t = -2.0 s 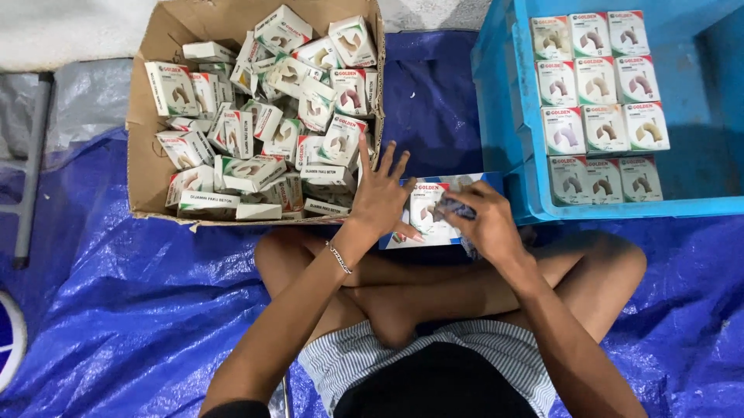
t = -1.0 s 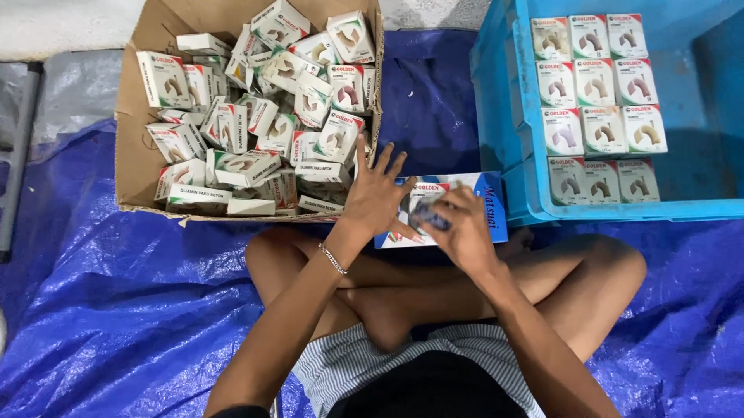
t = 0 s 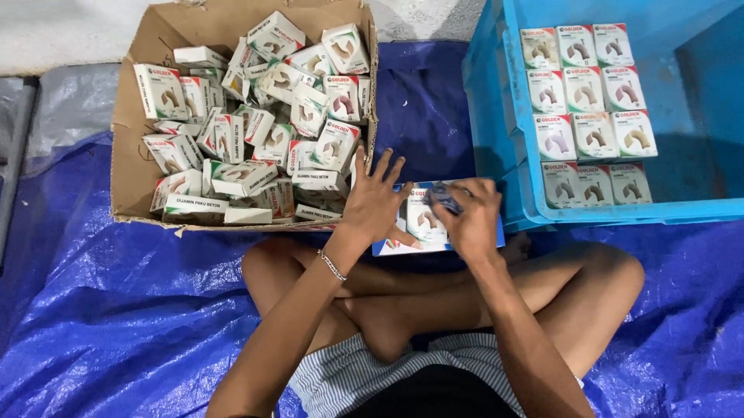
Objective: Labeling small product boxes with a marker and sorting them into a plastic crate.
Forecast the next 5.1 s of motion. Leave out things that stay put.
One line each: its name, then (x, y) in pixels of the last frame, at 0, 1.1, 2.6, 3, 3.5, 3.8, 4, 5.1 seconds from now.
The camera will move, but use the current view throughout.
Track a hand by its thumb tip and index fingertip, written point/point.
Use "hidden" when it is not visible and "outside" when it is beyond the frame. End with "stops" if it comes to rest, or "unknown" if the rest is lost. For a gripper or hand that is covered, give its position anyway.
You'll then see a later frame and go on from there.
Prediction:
blue-grey patterned cloth: (445, 200) (444, 232) (455, 220) (426, 218) (439, 197) (448, 239) (455, 212) (427, 230)
right hand: (435, 201)/(443, 191) (431, 236)/(441, 225) (441, 223)/(456, 218) (412, 225)/(422, 218) (424, 200)/(436, 197) (432, 240)/(445, 232) (444, 216)/(456, 212) (413, 231)/(424, 226)

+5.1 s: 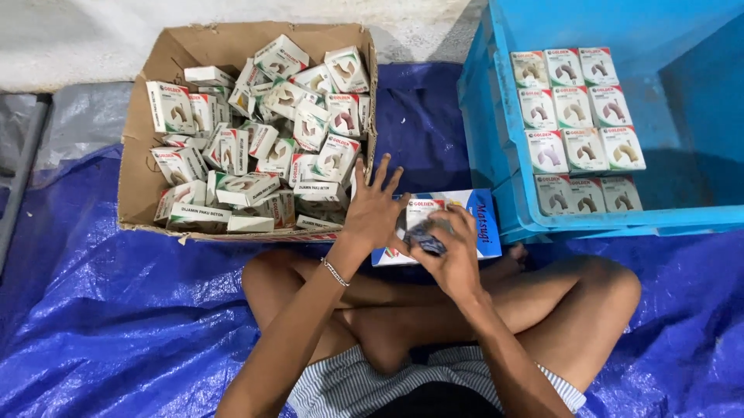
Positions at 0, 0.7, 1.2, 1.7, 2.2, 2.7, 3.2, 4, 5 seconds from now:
blue-grey patterned cloth: (425, 239) (432, 244) (457, 210) (461, 228) (458, 250) (457, 219) (456, 212) (457, 206) (456, 222)
right hand: (412, 240)/(423, 235) (417, 247)/(428, 239) (451, 200)/(462, 192) (454, 228)/(455, 219) (455, 243)/(455, 232) (450, 211)/(451, 201) (449, 207)/(451, 193) (448, 196)/(452, 185) (447, 212)/(454, 204)

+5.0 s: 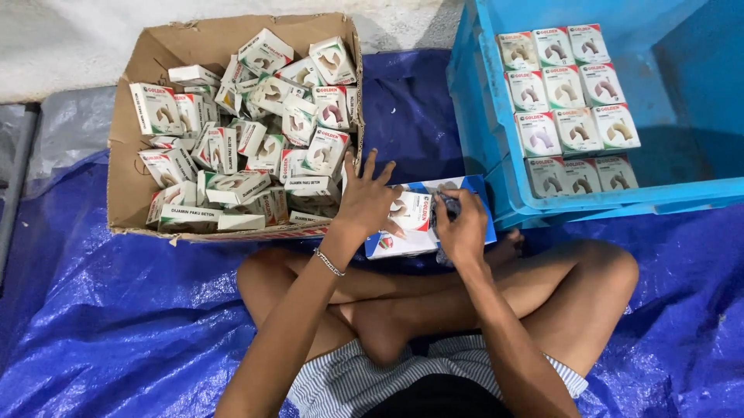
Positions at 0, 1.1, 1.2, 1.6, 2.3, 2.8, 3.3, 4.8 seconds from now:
blue-grey patterned cloth: (448, 209) (440, 221) (444, 226) (437, 243) (436, 247) (438, 232) (437, 203) (453, 234)
left hand: (401, 234)/(400, 192) (381, 226)/(399, 180) (382, 208)/(396, 177) (394, 241)/(399, 186) (400, 244)/(400, 188) (403, 244)/(399, 188) (406, 244)/(399, 187) (423, 246)/(392, 200)
right hand: (438, 199)/(445, 191) (424, 215)/(432, 194) (431, 220)/(434, 204) (429, 244)/(433, 228) (428, 241)/(433, 233) (424, 220)/(433, 217) (428, 190)/(428, 181) (442, 220)/(448, 210)

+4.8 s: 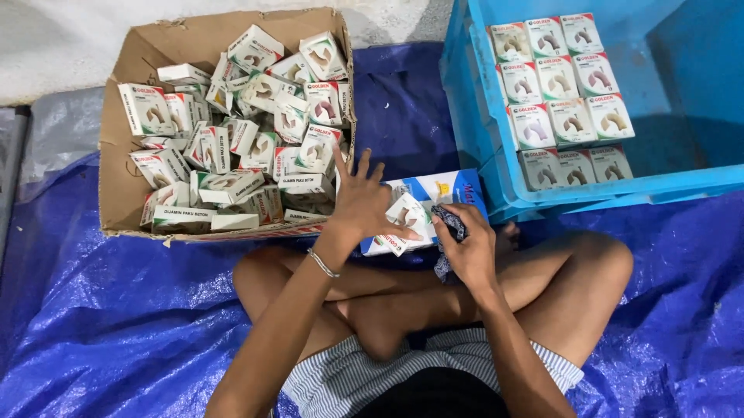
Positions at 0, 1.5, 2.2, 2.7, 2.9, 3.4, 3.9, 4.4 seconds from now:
blue-grey patterned cloth: (448, 229) (445, 235) (443, 243) (439, 203) (441, 224) (434, 228) (452, 220) (450, 222)
left hand: (418, 242)/(386, 196) (406, 229)/(405, 186) (409, 224)/(404, 187) (405, 234)/(420, 199) (403, 210)/(405, 180) (394, 242)/(397, 181) (423, 229)/(409, 189) (419, 155)/(399, 209)
right hand: (436, 215)/(441, 204) (439, 225)/(437, 212) (437, 229)/(442, 217) (430, 185)/(432, 178) (430, 211)/(432, 200) (426, 219)/(427, 205) (439, 199)/(445, 188) (444, 200)/(451, 188)

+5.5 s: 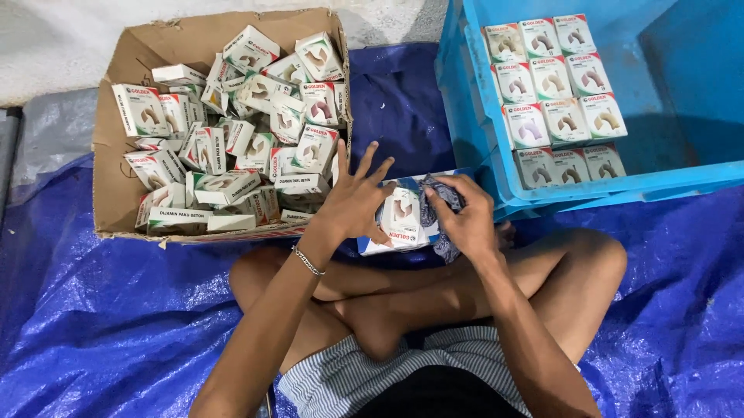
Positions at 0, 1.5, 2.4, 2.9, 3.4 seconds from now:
blue-grey patterned cloth: (441, 204) (401, 212) (427, 204) (426, 217) (422, 232)
right hand: (427, 187)/(431, 177) (391, 221)/(392, 209) (417, 205)/(428, 195) (418, 226)/(427, 211) (406, 242)/(421, 226)

